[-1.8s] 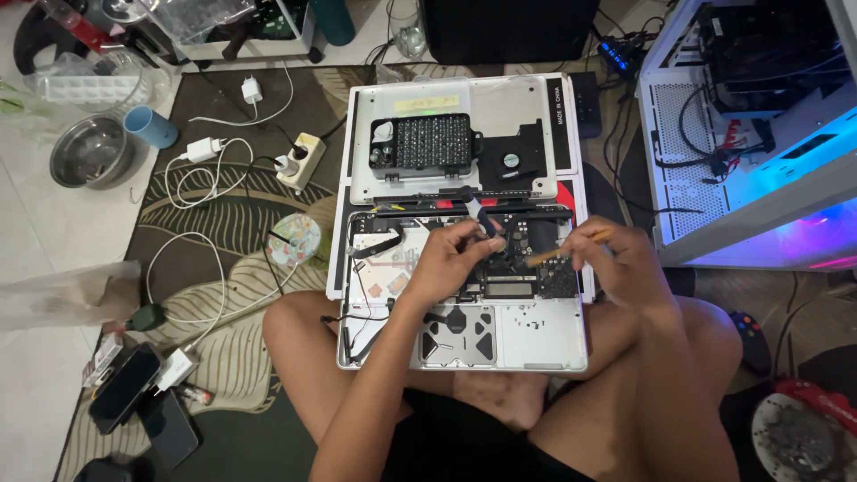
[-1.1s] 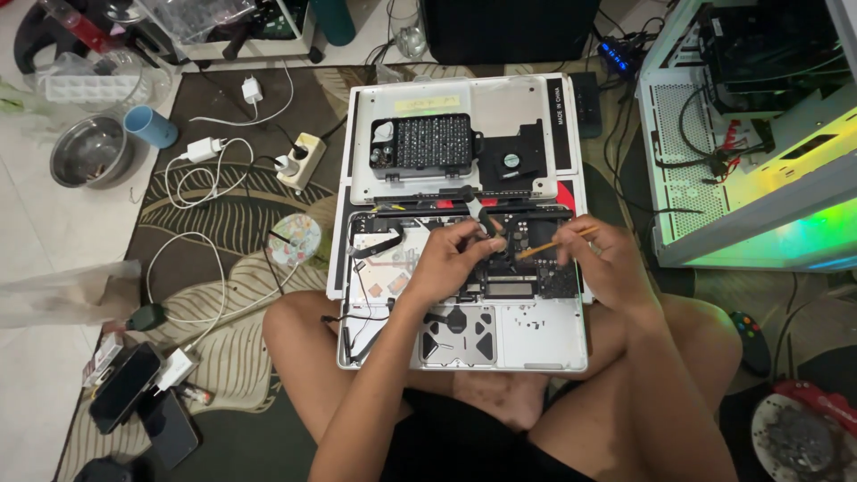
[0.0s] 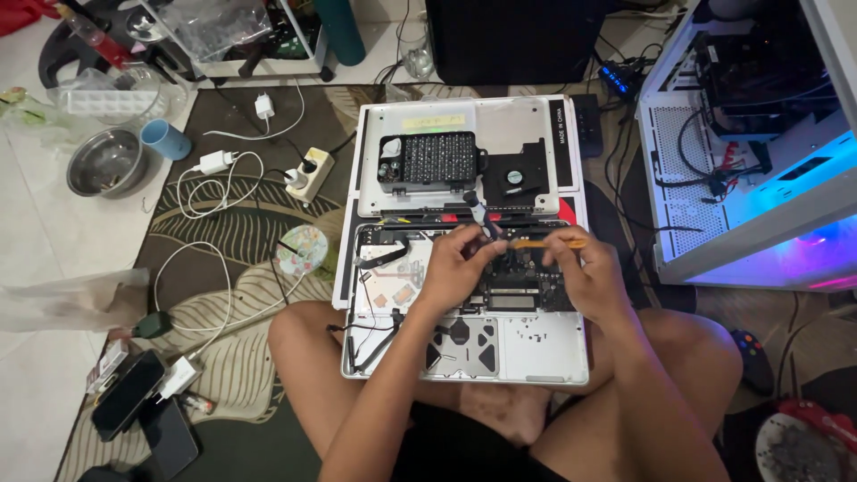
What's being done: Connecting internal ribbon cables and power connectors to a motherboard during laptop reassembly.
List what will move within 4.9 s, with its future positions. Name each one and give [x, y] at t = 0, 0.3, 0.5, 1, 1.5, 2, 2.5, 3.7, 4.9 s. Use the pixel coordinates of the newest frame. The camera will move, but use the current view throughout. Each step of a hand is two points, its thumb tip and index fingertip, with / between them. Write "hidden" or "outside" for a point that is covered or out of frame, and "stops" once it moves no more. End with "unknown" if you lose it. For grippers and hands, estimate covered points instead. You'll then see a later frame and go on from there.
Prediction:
small orange cleaning brush: [546, 244] [545, 248] [548, 247] [548, 242] [546, 242] [555, 242] [557, 243] [565, 227] [615, 227]
black laptop heatsink with silver plate: [486, 224] [483, 223] [461, 214] [454, 220] stops
left hand: [503, 248]/[492, 251] [500, 248]/[494, 246] [487, 231]/[486, 221] [475, 235]/[473, 222] stops
right hand: [553, 242]/[543, 247] [554, 238]/[543, 251] [559, 239]/[547, 249] [559, 239]/[546, 245] [560, 237]/[547, 246] [569, 231]/[557, 242] [568, 228]/[555, 240] [582, 222]/[566, 229] [634, 219]/[620, 227]

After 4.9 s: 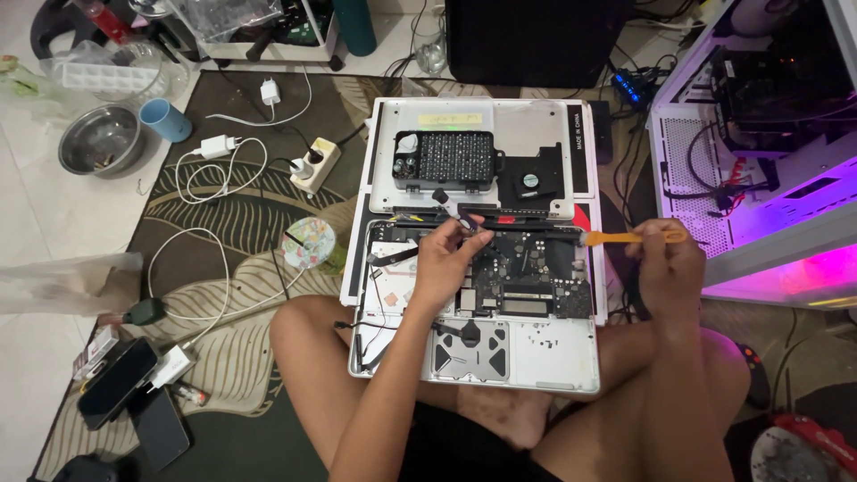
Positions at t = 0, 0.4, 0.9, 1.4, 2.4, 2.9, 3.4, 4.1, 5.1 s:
small orange cleaning brush: [629, 237] [619, 239] [558, 248] [562, 242] [529, 251] [516, 258] [519, 253] [517, 268] [510, 271]
black laptop heatsink with silver plate: [463, 220] [463, 219] [464, 219] [463, 218] [452, 213] [450, 210] stops
left hand: [491, 241]/[484, 224] [488, 238]/[486, 225] [490, 239]/[483, 221] [492, 240]/[485, 223] [475, 224]/[470, 210] [469, 219]/[464, 197] [474, 222]/[466, 203] [475, 223]/[462, 221] [469, 220]/[466, 215]
right hand: [650, 230]/[635, 237] [637, 230]/[624, 238] [582, 241]/[562, 248] [579, 242]/[561, 241] [538, 258]/[522, 251] [528, 268]/[512, 256] [532, 267]/[516, 252] [532, 267]/[515, 267] [525, 274]/[505, 270]

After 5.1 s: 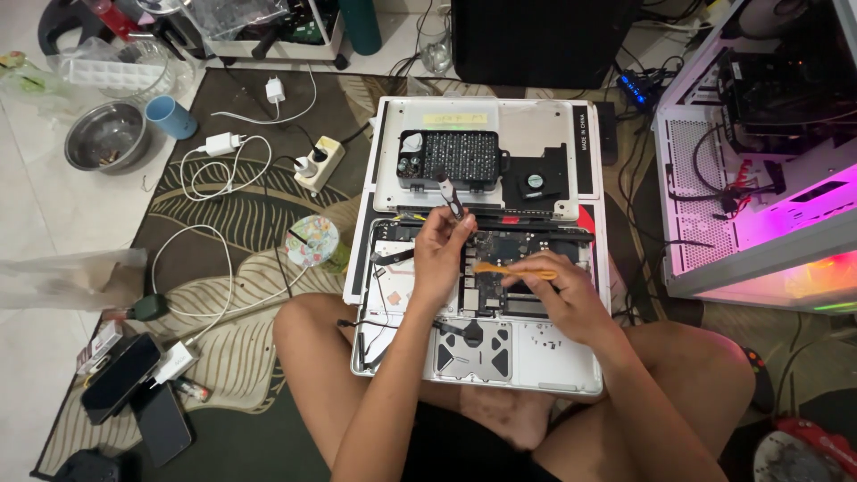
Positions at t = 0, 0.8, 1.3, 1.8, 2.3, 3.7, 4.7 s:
small orange cleaning brush: [513, 272] [514, 269] [514, 264] [515, 274] [519, 267] [521, 261] [520, 255]
right hand: [527, 275]/[508, 271] [526, 274]/[508, 270] [530, 274]/[509, 265] [531, 276]/[511, 274] [534, 271]/[515, 267] [540, 267]/[521, 261] [537, 254]/[518, 253]

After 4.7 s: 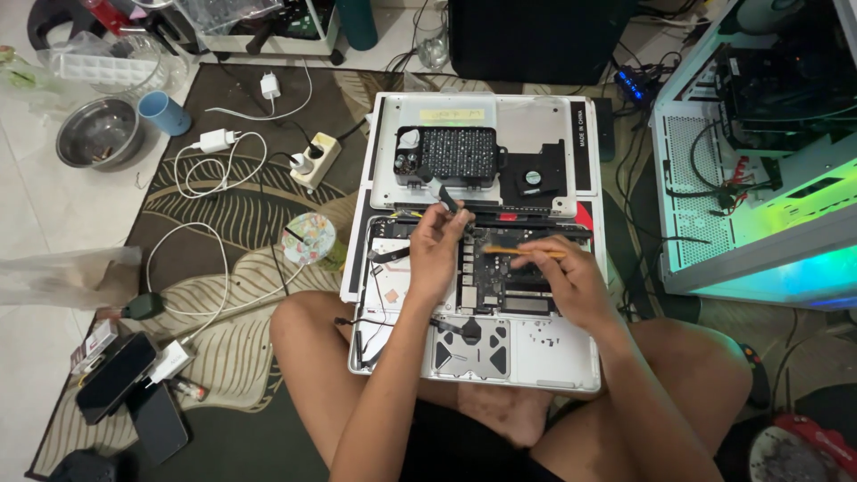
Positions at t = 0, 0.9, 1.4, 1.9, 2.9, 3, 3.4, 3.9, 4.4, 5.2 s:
small orange cleaning brush: [520, 252] [522, 234] [528, 237] [535, 232] [547, 233] [547, 237] [552, 236] [557, 232] [564, 234] [556, 246]
right hand: [536, 251]/[517, 250] [538, 240]/[522, 237] [544, 237]/[525, 238] [549, 236]/[531, 235] [560, 234]/[544, 236] [559, 235]/[542, 239] [566, 234]/[549, 237] [570, 234]/[553, 235] [580, 232]/[562, 235] [570, 233]/[553, 243]

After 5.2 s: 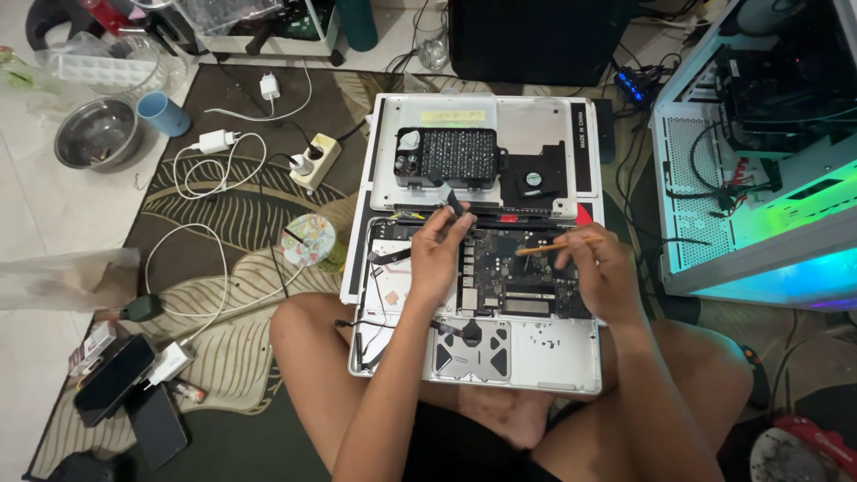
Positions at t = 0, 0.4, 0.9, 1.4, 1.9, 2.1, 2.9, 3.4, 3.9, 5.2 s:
small orange cleaning brush: [556, 246] [532, 249] [513, 264] [511, 274] [517, 278] [521, 275] [570, 255] [583, 263] [591, 264] [624, 274]
right hand: [570, 234]/[553, 243] [542, 248]/[526, 248] [523, 260]/[507, 263] [525, 266]/[510, 273] [529, 265]/[516, 279] [536, 264]/[523, 273] [586, 246]/[573, 258] [597, 241]/[583, 264] [604, 241]/[594, 271] [626, 248]/[621, 267]

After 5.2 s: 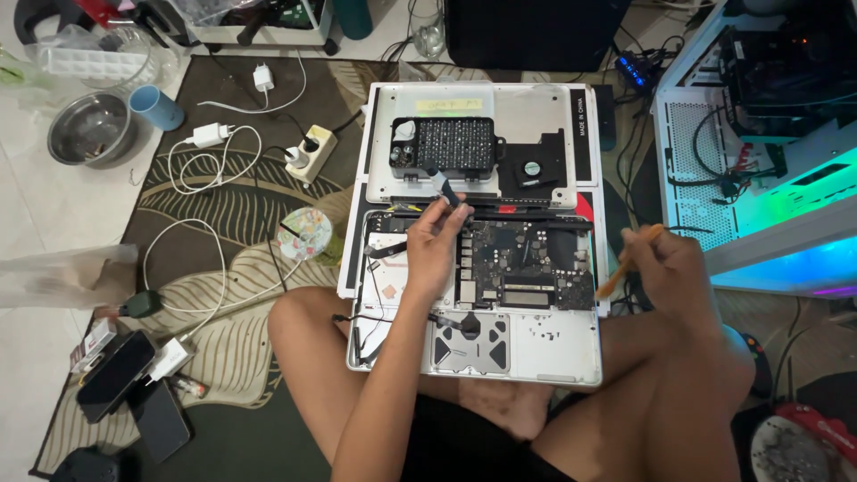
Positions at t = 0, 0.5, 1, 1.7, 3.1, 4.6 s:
small orange cleaning brush: [627, 265] [613, 273] [622, 254] [606, 258] [593, 262] [577, 263]
black laptop heatsink with silver plate: [450, 195] [450, 196] [449, 195] [449, 194] [523, 242] [513, 234]
left hand: [466, 213]/[465, 195] [466, 214]/[466, 196] [465, 213]/[466, 195] [466, 213]/[466, 195] [542, 266]/[543, 256] [530, 259]/[530, 243]
right hand: [629, 238]/[624, 258] [615, 252]/[614, 273] [629, 232]/[623, 245] [614, 237]/[603, 249] [598, 257]/[591, 270] [581, 259]/[575, 276]

